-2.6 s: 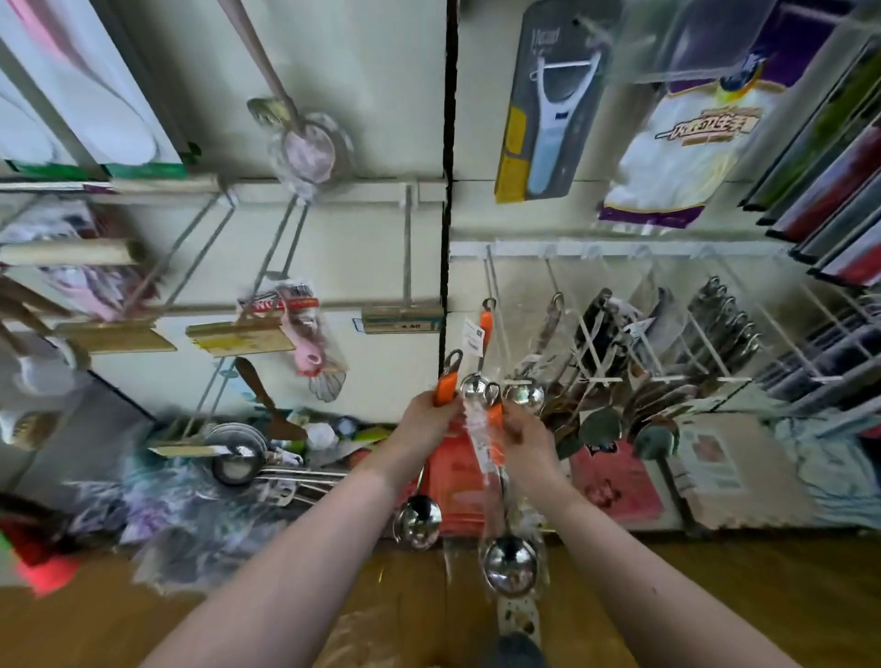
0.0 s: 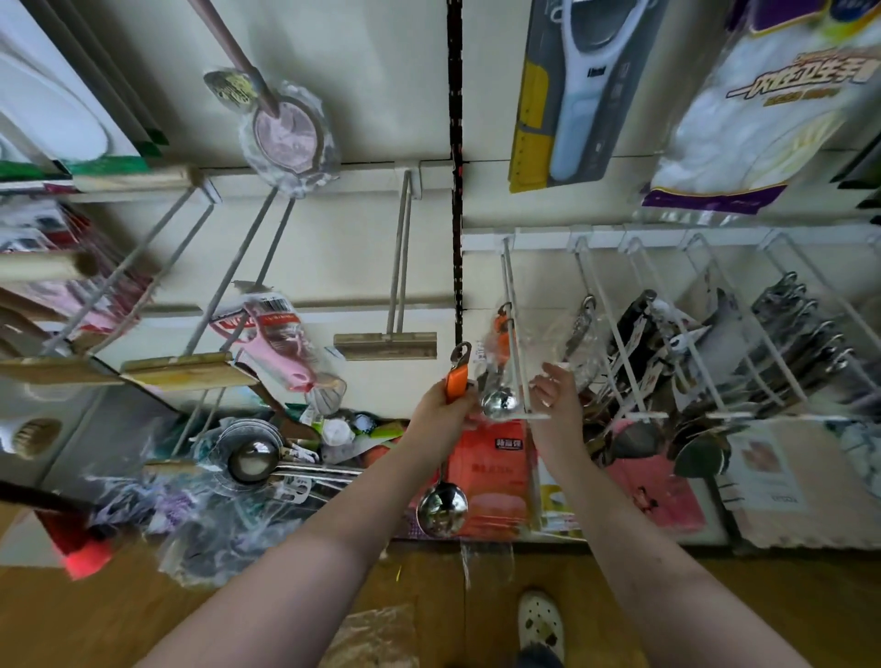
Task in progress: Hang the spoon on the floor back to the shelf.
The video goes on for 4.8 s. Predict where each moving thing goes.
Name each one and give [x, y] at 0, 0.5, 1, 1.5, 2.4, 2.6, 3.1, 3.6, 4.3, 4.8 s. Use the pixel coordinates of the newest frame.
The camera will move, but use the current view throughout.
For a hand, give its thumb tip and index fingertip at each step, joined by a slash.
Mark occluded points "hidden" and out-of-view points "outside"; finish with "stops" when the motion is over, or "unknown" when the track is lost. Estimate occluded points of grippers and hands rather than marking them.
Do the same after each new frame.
orange-handled ladle: [449, 443] [413, 529] [432, 592] [457, 605] [488, 526] [488, 511] [504, 416] [506, 377] [492, 404] [492, 404]
left hand: [476, 386]/[482, 390] [450, 408]/[461, 420] [469, 434]/[473, 448] [505, 468]/[503, 491] [517, 422]/[511, 445] [514, 415]/[510, 438] [511, 368]/[514, 378] [508, 345]/[500, 353] [398, 437]/[397, 439] [191, 622]/[194, 624]
right hand: [526, 400]/[541, 370] [526, 437]/[521, 428] [536, 429]/[519, 428] [529, 464]/[518, 451] [549, 458]/[538, 449] [545, 452]/[536, 445] [547, 425]/[540, 418] [543, 420]/[534, 411] [450, 464]/[440, 459] [203, 567]/[187, 585]

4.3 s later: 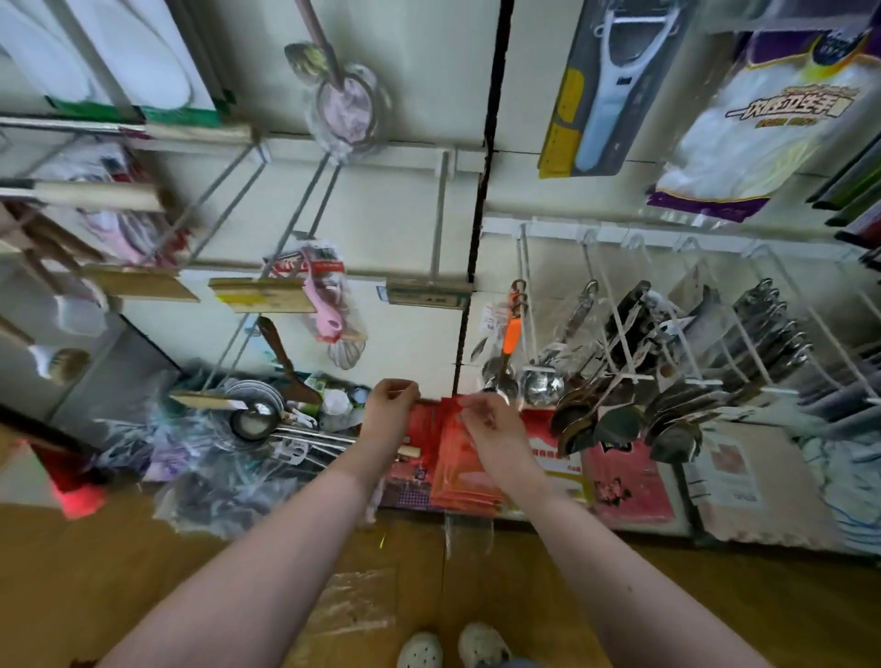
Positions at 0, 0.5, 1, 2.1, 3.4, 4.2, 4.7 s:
left hand: [417, 386]/[415, 388] [237, 512]/[243, 511] outside outside outside outside outside
right hand: [464, 407]/[457, 402] [255, 463]/[245, 472] outside outside outside outside outside

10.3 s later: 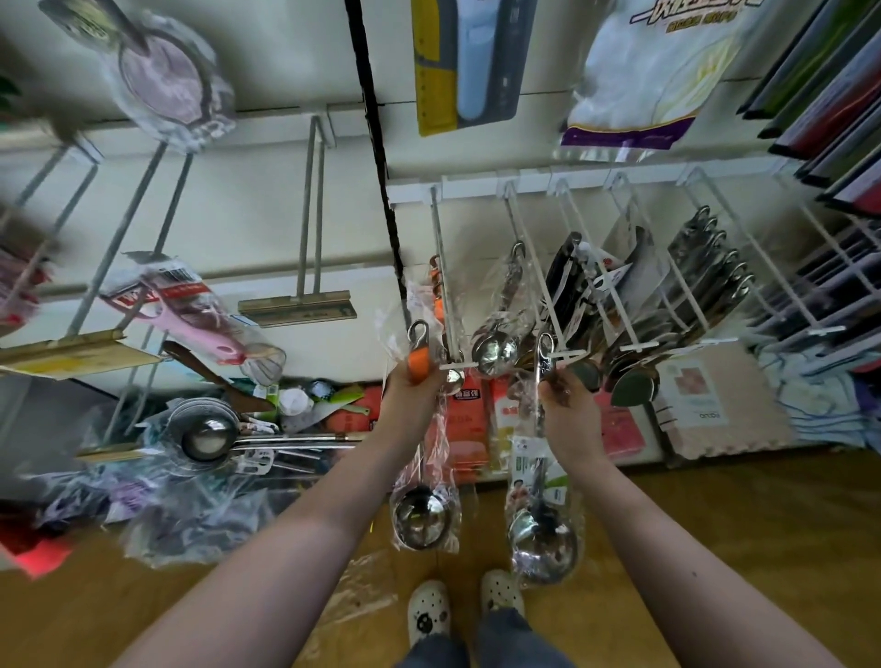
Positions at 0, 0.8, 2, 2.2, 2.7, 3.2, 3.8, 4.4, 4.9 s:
orange-handled ladle in plastic wrap: [418, 435] [417, 395] [402, 438] [390, 458] [369, 472] [356, 473] [335, 459] [346, 486] [385, 467]
large steel ladle in plastic wrap: [541, 461] [504, 367] [507, 321] stops
left hand: [447, 367]/[450, 371] [434, 342]/[435, 355] [431, 368]/[434, 374] [433, 377]/[435, 383] [442, 396]/[452, 375] [423, 398]/[421, 352] [384, 360]/[380, 383] [406, 409]/[406, 424] [434, 399]/[432, 415]
right hand: [544, 381]/[539, 375] [522, 330]/[518, 344] [478, 389]/[473, 385] [460, 397]/[452, 397] [414, 364]/[433, 321] [416, 373]/[424, 365] [398, 367]/[404, 347] [409, 413]/[418, 404] [439, 401]/[446, 394]

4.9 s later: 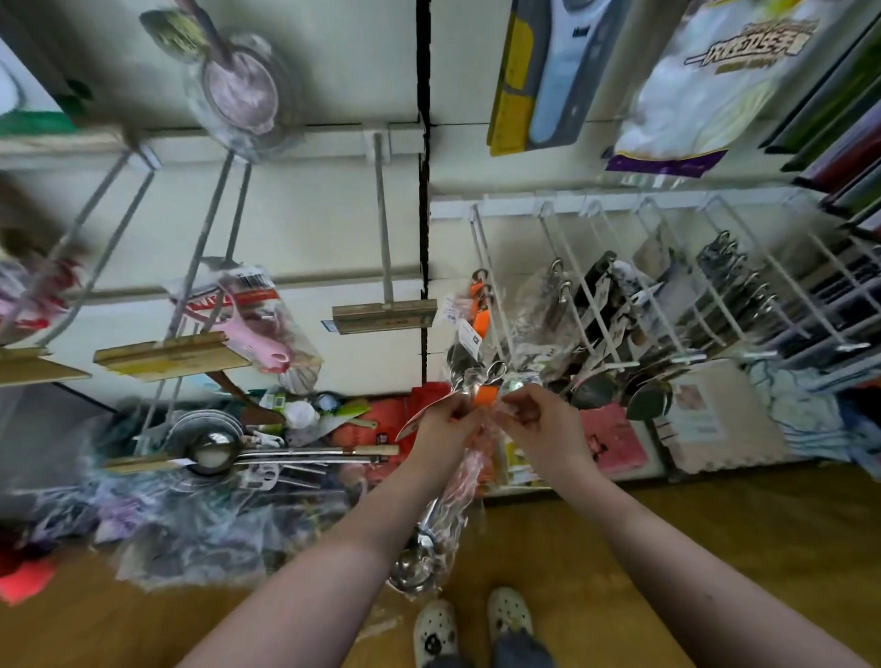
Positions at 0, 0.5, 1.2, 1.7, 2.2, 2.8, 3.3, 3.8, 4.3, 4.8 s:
orange-handled ladle in plastic wrap: [452, 475] [460, 466] [479, 383] [484, 344] [497, 359] [530, 373] hidden hidden hidden hidden
left hand: [485, 409]/[483, 424] [494, 396]/[490, 411] [490, 342]/[493, 352] [480, 324]/[479, 327] [483, 336]/[488, 356] [402, 467]/[410, 469] outside unknown
right hand: [492, 411]/[499, 404] [499, 399]/[511, 379] [519, 386]/[523, 365] [523, 389]/[526, 366] [526, 382]/[525, 370] [422, 469]/[413, 465] outside unknown

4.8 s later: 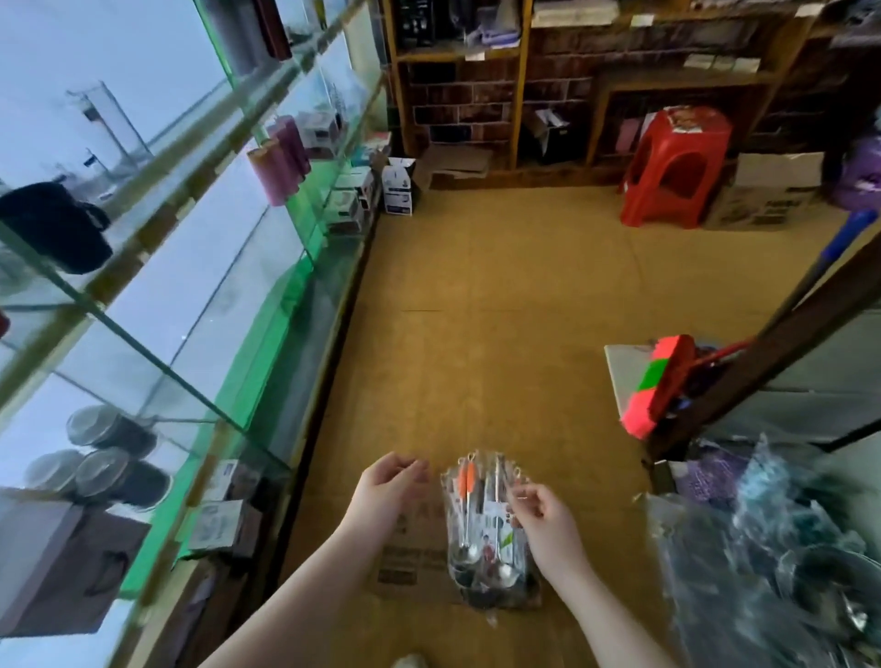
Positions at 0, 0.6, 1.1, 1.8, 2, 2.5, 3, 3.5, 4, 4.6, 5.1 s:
orange-handled ladle in plastic wrap: [467, 512] [467, 512] [467, 512] [468, 513] [469, 515] [472, 515] [471, 512] [471, 504] [517, 454] [842, 497] outside
large steel ladle in plastic wrap: [500, 521] [500, 521] [500, 521] [496, 528] [496, 528] [496, 527] [498, 524] [497, 505] [562, 462] outside outside
left hand: [423, 460]/[430, 467] [459, 505]/[459, 499] [468, 494]/[461, 484] [471, 499]/[466, 485] [469, 498]/[466, 483] [467, 494]/[467, 486] [488, 478]/[484, 483] [484, 464]/[486, 470] [552, 399]/[554, 411] outside outside
right hand: [508, 494]/[504, 496] [504, 509]/[507, 503] [497, 499]/[506, 483] [506, 498]/[512, 491] [508, 497]/[510, 492] [514, 489]/[516, 489] [497, 481]/[515, 476] [495, 467]/[500, 466] [571, 412]/[569, 417] outside outside

